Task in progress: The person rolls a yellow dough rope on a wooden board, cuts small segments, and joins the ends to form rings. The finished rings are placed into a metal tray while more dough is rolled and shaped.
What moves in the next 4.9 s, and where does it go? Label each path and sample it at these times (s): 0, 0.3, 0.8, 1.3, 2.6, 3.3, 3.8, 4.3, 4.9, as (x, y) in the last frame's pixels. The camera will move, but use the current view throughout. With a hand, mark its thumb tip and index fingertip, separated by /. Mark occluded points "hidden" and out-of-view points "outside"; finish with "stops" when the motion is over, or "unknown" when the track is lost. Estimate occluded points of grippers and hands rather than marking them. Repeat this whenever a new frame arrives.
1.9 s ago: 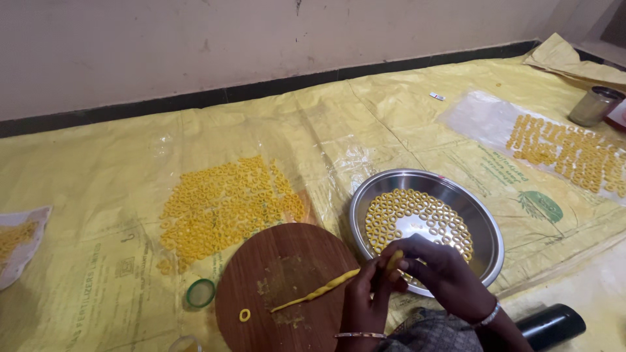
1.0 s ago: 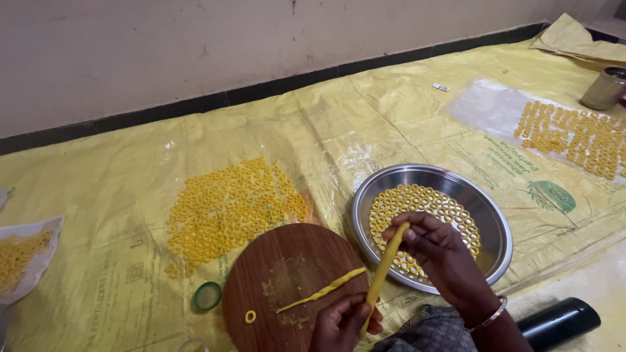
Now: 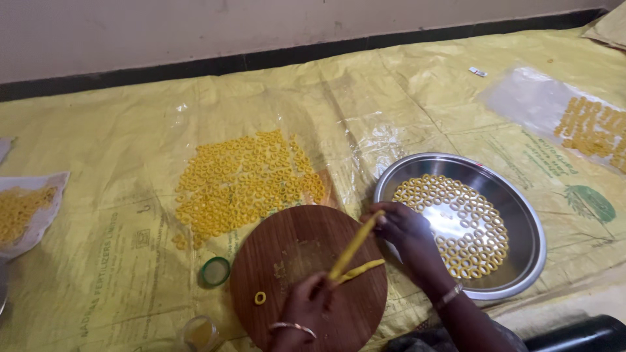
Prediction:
yellow dough rope: (354, 246) (304, 226) (296, 233) stops
tapered yellow dough rope: (350, 274) (350, 274) (350, 274) (350, 274) (356, 271) (362, 267) stops
small yellow dough ring: hidden hidden hidden hidden (325, 292) (316, 279) (309, 285) (302, 291) (309, 288)
left hand: (331, 281)/(332, 278) (282, 239)/(279, 232) (314, 275)/(314, 269) (324, 282)/(320, 280) (320, 282)/(322, 283) (322, 284)/(317, 282) (306, 281)/(303, 280) (297, 283)/(299, 281) (304, 279)/(306, 280)
right hand: (379, 223)/(372, 216) (331, 212)/(328, 207) (363, 271)/(355, 262) (330, 305)/(327, 300) (332, 291)/(328, 290) (326, 288)/(322, 277) (325, 292)/(324, 287) (315, 293)/(314, 286) (314, 285)/(312, 282)

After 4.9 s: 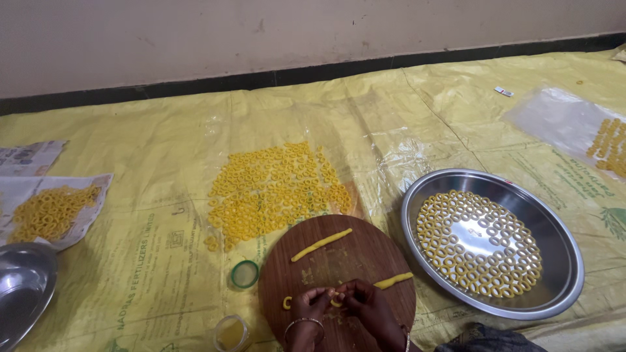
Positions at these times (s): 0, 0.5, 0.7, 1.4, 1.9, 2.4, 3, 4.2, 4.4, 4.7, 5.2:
small yellow dough ring: (336, 299) (338, 297) (338, 297) (336, 297) (335, 296) (333, 294) (333, 293) (317, 281) (319, 280) (317, 279) (320, 284)
left hand: (331, 290)/(333, 291) (330, 290)/(333, 289) (333, 292)/(332, 289) (328, 291)/(331, 285) (330, 291)/(331, 291) (326, 287)/(328, 283) (325, 288)/(326, 285) (310, 280)/(311, 276) (312, 280)/(315, 280) (311, 278)/(311, 275) (317, 282)/(318, 281)
right hand: (342, 297)/(340, 293) (346, 289)/(343, 291) (346, 290)/(342, 289) (345, 290)/(339, 289) (343, 290)/(337, 287) (341, 288)/(336, 285) (339, 287)/(333, 284) (327, 281)/(321, 283) (333, 279)/(326, 282) (330, 278)/(322, 282) (329, 276)/(322, 277)

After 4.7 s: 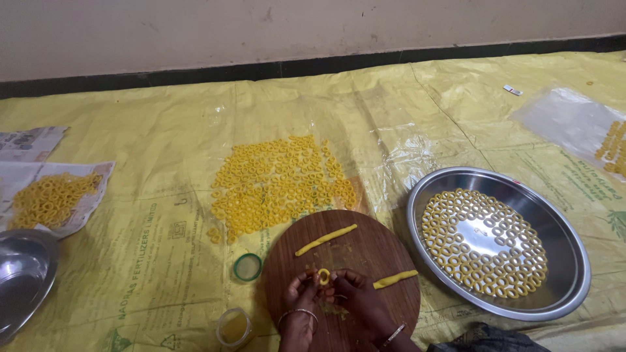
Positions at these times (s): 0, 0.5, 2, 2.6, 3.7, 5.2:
tapered yellow dough rope: (389, 281) (389, 281) (389, 281) (376, 289) (366, 266) (362, 281)
small yellow dough ring: (323, 277) (326, 281) (287, 289) stops
left hand: (316, 275)/(315, 272) (321, 279)/(322, 278) (287, 300)/(284, 297) (291, 301)/(282, 308) (299, 300)/(287, 291) (314, 300)/(300, 298)
right hand: (336, 276)/(328, 279) (335, 274)/(328, 274) (346, 274)/(338, 264) (390, 293)/(380, 279) (330, 295)/(325, 266) (341, 313)/(337, 284)

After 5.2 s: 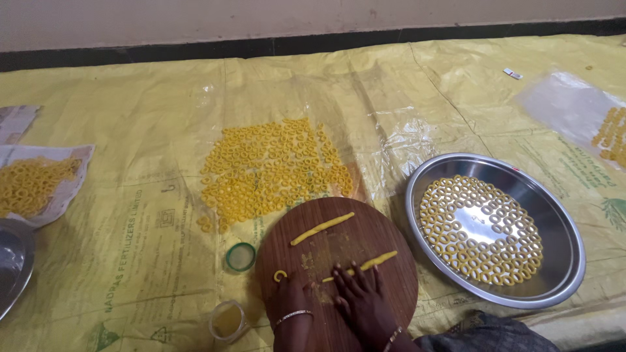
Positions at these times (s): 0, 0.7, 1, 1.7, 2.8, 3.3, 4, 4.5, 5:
tapered yellow dough rope: (363, 267) (367, 256) (367, 270) (367, 261) (373, 263) (373, 268) (372, 257) (374, 257) (386, 255)
left hand: (312, 284)/(297, 282) (312, 286)/(299, 283) (312, 289)/(298, 285) (313, 289)/(302, 286) (316, 292)/(303, 287) (318, 291)/(304, 288) (314, 293)/(305, 290) (316, 291)/(306, 287) (346, 275)/(346, 266)
right hand: (339, 298)/(336, 269) (339, 280)/(337, 254) (346, 303)/(343, 274) (348, 285)/(343, 259) (355, 285)/(352, 258) (358, 291)/(355, 264) (357, 271)/(356, 246) (359, 274)/(360, 246) (393, 275)/(389, 265)

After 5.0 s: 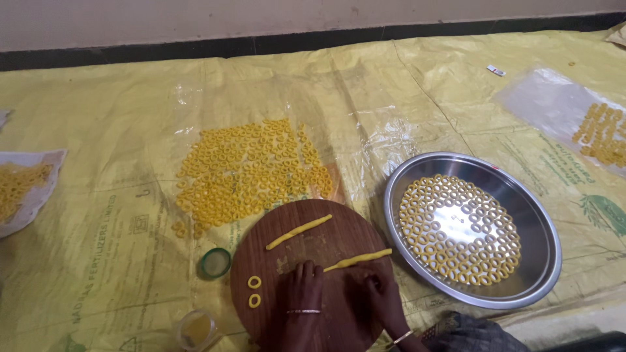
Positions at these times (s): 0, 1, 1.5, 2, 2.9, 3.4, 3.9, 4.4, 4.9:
tapered yellow dough rope: (351, 261) (354, 260) (366, 260) stops
small yellow dough ring: hidden hidden (340, 278) (336, 278) (335, 278) (330, 279) (317, 278) (303, 277) (312, 282)
left hand: (317, 282)/(317, 273) (327, 268)/(326, 276) (332, 266)/(331, 269) (332, 267)/(329, 271) (333, 267)/(334, 272) (329, 272)/(326, 273) (329, 279)/(327, 275) (302, 271)/(300, 269) (307, 276)/(309, 274)
right hand: (368, 279)/(364, 268) (341, 285)/(338, 278) (350, 285)/(347, 277) (346, 274)/(348, 268) (344, 276)/(339, 270) (339, 275)/(331, 264) (338, 279)/(334, 266) (328, 294)/(327, 286) (324, 279)/(320, 272)

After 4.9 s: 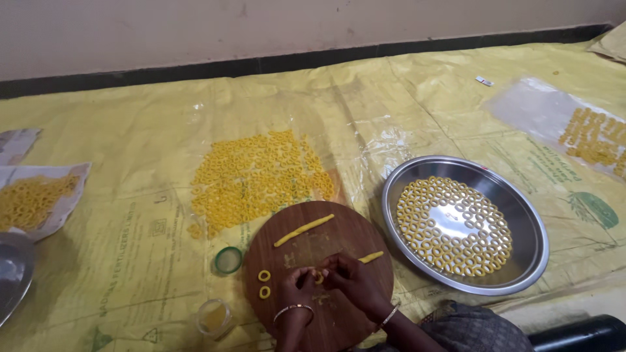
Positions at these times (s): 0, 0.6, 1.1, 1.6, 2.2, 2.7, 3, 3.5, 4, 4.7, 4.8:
left hand: (313, 272)/(315, 271) (324, 273)/(324, 271) (327, 273)/(325, 271) (325, 270)/(320, 257) (320, 267)/(322, 265) (321, 266)/(325, 265) (323, 267)/(322, 262) (324, 270)/(325, 268) (316, 266)/(319, 259) (320, 269)/(320, 267) (324, 271)/(323, 270)
right hand: (328, 273)/(325, 267) (335, 274)/(329, 265) (334, 270)/(332, 264) (342, 264)/(336, 261) (337, 271)/(332, 269) (339, 273)/(334, 269) (338, 272)/(333, 270) (338, 273)/(332, 269) (340, 269)/(333, 267) stops

